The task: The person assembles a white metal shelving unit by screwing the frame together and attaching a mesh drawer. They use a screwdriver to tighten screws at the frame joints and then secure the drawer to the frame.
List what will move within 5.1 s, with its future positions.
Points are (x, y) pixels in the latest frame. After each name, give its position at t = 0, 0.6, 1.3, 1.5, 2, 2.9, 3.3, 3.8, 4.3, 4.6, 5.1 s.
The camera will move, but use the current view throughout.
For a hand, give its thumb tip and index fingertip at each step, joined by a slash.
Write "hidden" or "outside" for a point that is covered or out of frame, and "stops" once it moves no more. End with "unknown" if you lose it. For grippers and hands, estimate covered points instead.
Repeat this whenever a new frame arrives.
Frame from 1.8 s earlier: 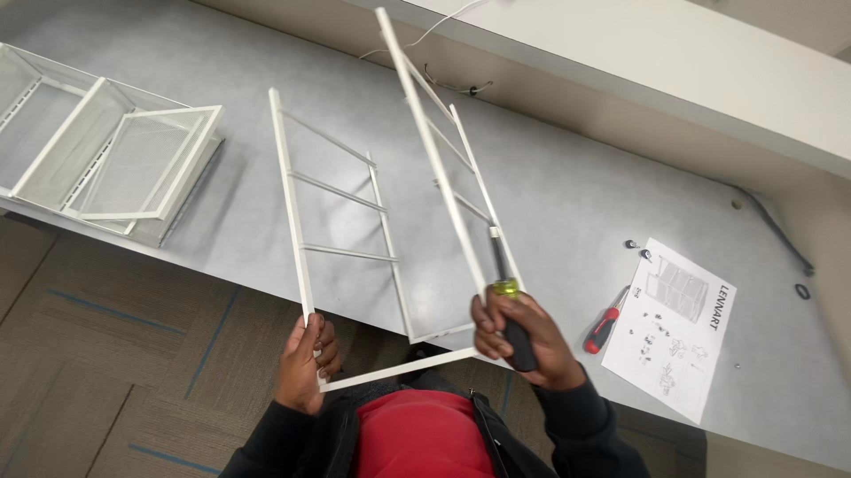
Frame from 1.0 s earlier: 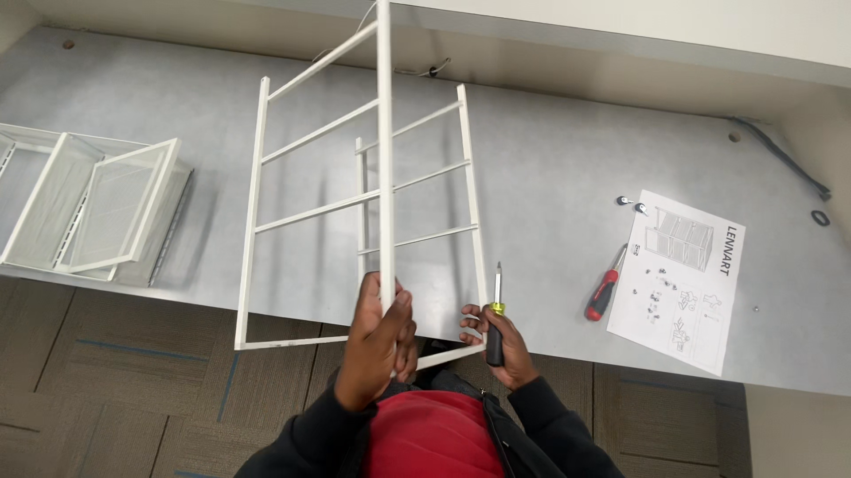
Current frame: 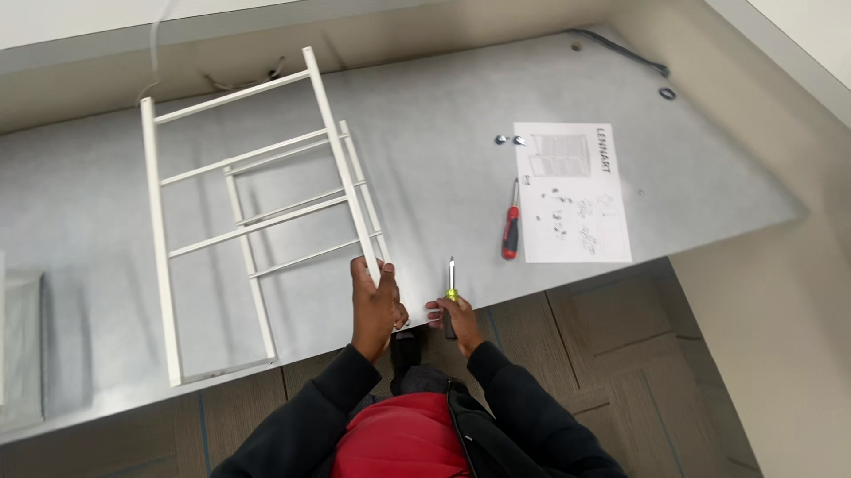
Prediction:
white metal shelf frame: (266, 219) (269, 211) (271, 208) (269, 207) (272, 208) (277, 207) (285, 213) stops
yellow and black screwdriver: (451, 297) (561, 260) (569, 243) (565, 241) (556, 237) (497, 263) (454, 296) (434, 322) (441, 354) (461, 363) (533, 301)
small screw: hidden hidden hidden hidden hidden hidden hidden (424, 314) (471, 299) (493, 291) (526, 280)
left hand: (386, 266)/(384, 265) (401, 273)/(397, 269) (400, 273)/(396, 275) (400, 272)/(396, 273) (400, 271)/(396, 277) (404, 270)/(402, 265) (398, 267)/(377, 247) (395, 330)/(399, 300) (337, 273)/(342, 268) (345, 306)/(357, 310) (355, 356)/(361, 356)
right hand: (438, 297)/(437, 301) (545, 260)/(547, 258) (563, 249)/(570, 240) (558, 247)/(563, 237) (551, 243)/(554, 240) (483, 259)/(483, 264) (433, 298)/(435, 297) (408, 322)/(416, 320) (432, 346)/(430, 348) (451, 355)/(449, 360) (526, 287)/(522, 293)

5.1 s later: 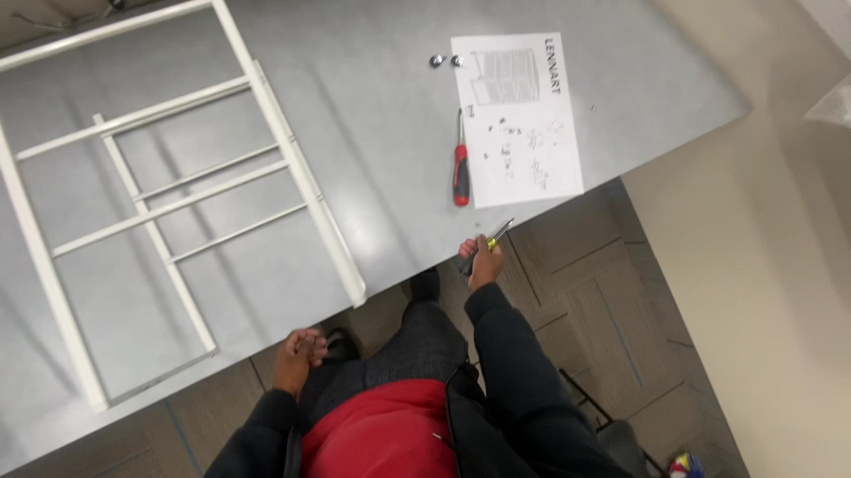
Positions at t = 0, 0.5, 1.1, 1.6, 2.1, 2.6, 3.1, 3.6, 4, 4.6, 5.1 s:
yellow and black screwdriver: (488, 246) (525, 222) (479, 211) (481, 221) (455, 273) (442, 330) (405, 397) (420, 370) (451, 350) (448, 358) (416, 360)
small screw: (477, 224) (477, 224) hidden hidden (430, 275) (424, 303) (387, 317) (387, 297) (394, 303) (390, 317) (380, 298)
left hand: (311, 335)/(318, 333) (386, 322)/(392, 323) (406, 311)/(409, 309) (428, 291)/(429, 285) (433, 286)/(430, 275) (411, 329)/(409, 322) (367, 343)/(372, 340) (372, 328)/(375, 325) (397, 321)/(397, 318) (392, 341)/(393, 337) (371, 321)/(377, 315)
right hand: (480, 233)/(476, 239) (515, 218)/(511, 223) (477, 217)/(481, 210) (465, 228)/(468, 228) (431, 280)/(433, 283) (422, 329)/(419, 323) (391, 408)/(388, 369) (408, 383)/(402, 350) (443, 361)/(425, 332) (440, 373)/(426, 348) (413, 369)/(407, 375)

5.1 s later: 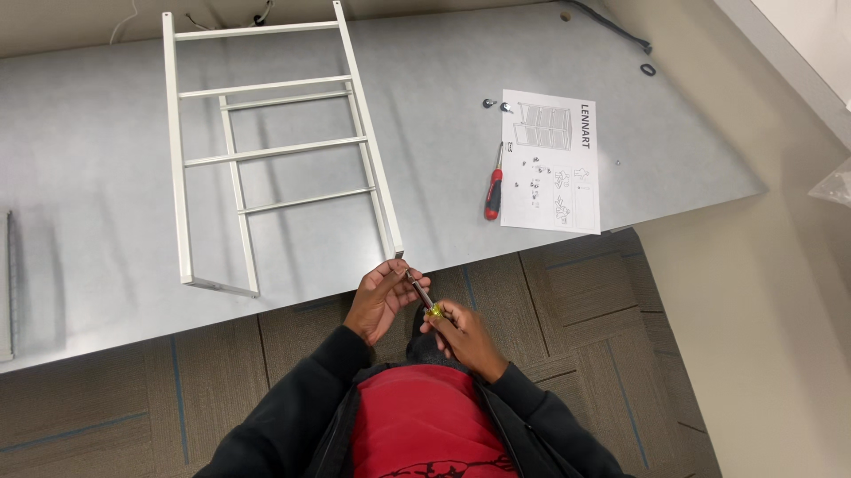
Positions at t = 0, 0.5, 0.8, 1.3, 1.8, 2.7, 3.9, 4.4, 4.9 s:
yellow and black screwdriver: (435, 311) (421, 304) (416, 303) (416, 301) (416, 299) stops
small screw: (407, 275) (403, 259) (403, 255) (403, 254) (403, 252) (408, 250) (410, 248) hidden hidden
left hand: (403, 269)/(408, 268) (401, 259)/(412, 261) (399, 258)/(408, 261) (412, 265)/(415, 239) (413, 267)/(416, 237) (412, 271)/(415, 238) (410, 272)/(409, 235) (399, 249)/(404, 233) (415, 228)/(413, 216)
right hand: (431, 317)/(424, 324) (419, 308)/(411, 312) (417, 302)/(407, 305) (416, 307)/(412, 302) (412, 319)/(420, 309) (424, 318)/(422, 314) (424, 317)/(425, 314) (417, 317)/(428, 316) (422, 310)/(423, 310)

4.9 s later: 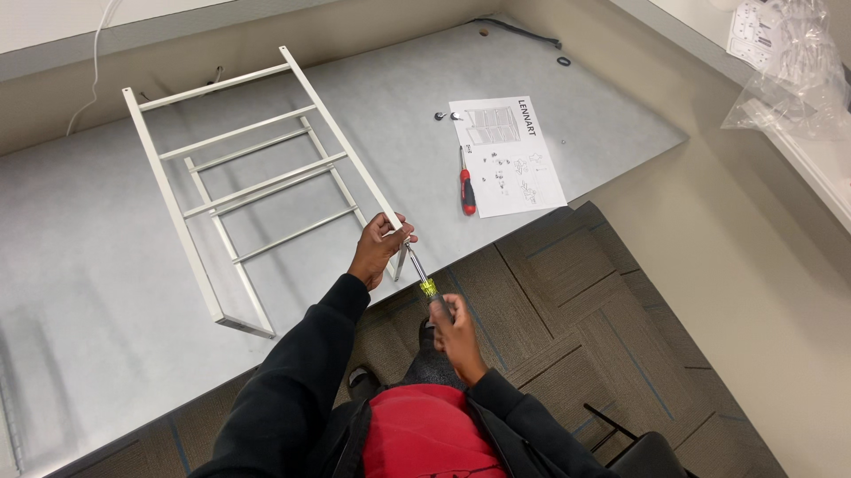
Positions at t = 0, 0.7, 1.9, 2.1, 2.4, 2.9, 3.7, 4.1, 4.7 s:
right hand: (435, 300)/(435, 303) (448, 294)/(423, 309) (429, 306)/(442, 292) (443, 295)/(421, 301) (432, 303)/(431, 295) (441, 296)/(431, 292) (428, 301)/(438, 288) (424, 300)/(436, 288) (436, 286)/(412, 294)

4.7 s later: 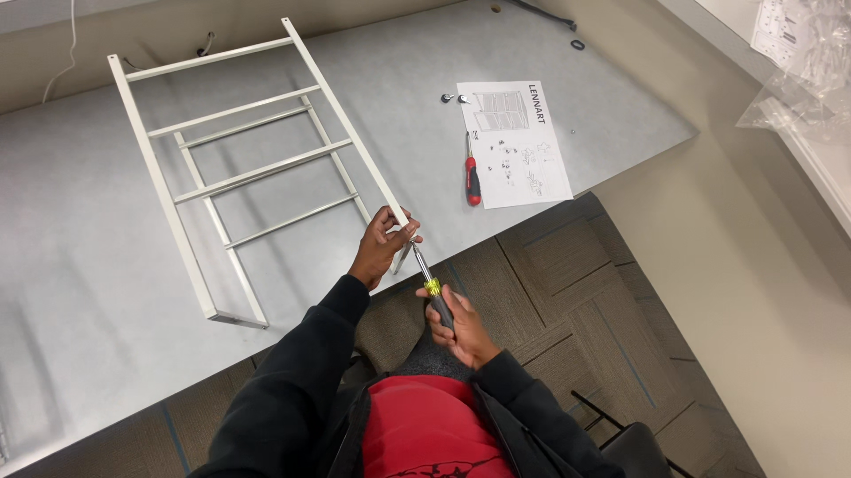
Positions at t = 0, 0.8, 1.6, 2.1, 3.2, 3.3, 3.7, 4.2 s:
white metal shelf frame: (263, 170) (238, 180) (260, 179) (271, 174) (309, 151) stops
yellow and black screwdriver: (432, 288) (516, 246) (496, 189) (499, 188) (430, 297) (421, 303) (407, 323) (425, 315)
small screw: hidden hidden hidden hidden (402, 300) (394, 307) (345, 295) (365, 293)
left hand: (414, 225)/(409, 215) (383, 242)/(377, 229) (403, 232)/(394, 226) (425, 210)/(406, 200) (391, 300)/(396, 291) (382, 308)/(388, 302) (338, 297)/(345, 295) (356, 296)/(364, 293)
right hand: (443, 284)/(417, 290) (502, 248)/(505, 255) (495, 197)/(502, 196) (489, 197)/(491, 202) (408, 304)/(407, 301) (401, 310)/(400, 311) (408, 330)/(394, 310) (422, 318)/(402, 297)

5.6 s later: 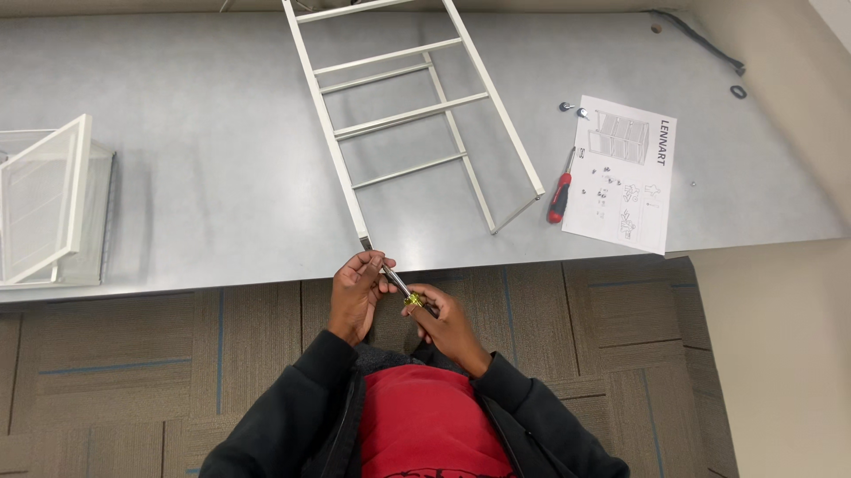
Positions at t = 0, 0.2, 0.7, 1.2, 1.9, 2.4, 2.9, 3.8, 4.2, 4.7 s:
white metal shelf frame: (410, 114) (410, 114) (410, 114) (402, 117) (391, 114) stops
yellow and black screwdriver: (412, 300) (403, 296) (392, 290) (389, 287) (384, 288) stops
small screw: (380, 264) (377, 256) (370, 244) (368, 240) (365, 236) (365, 233) hidden hidden hidden hidden
left hand: (379, 258)/(383, 257) (374, 253)/(380, 250) (369, 246)/(380, 244) (366, 247)/(362, 237) (369, 257)/(380, 226) (367, 253)/(376, 223) (364, 245)/(377, 221) (362, 253)/(374, 223) stops
right hand: (410, 308)/(404, 289) (400, 304)/(396, 285) (388, 299)/(388, 280) (385, 296)/(384, 287) (392, 292)/(389, 282) (391, 295)/(397, 283) (400, 297)/(391, 290) (403, 295)/(379, 305) (381, 302)/(395, 293) (380, 300)/(388, 297)

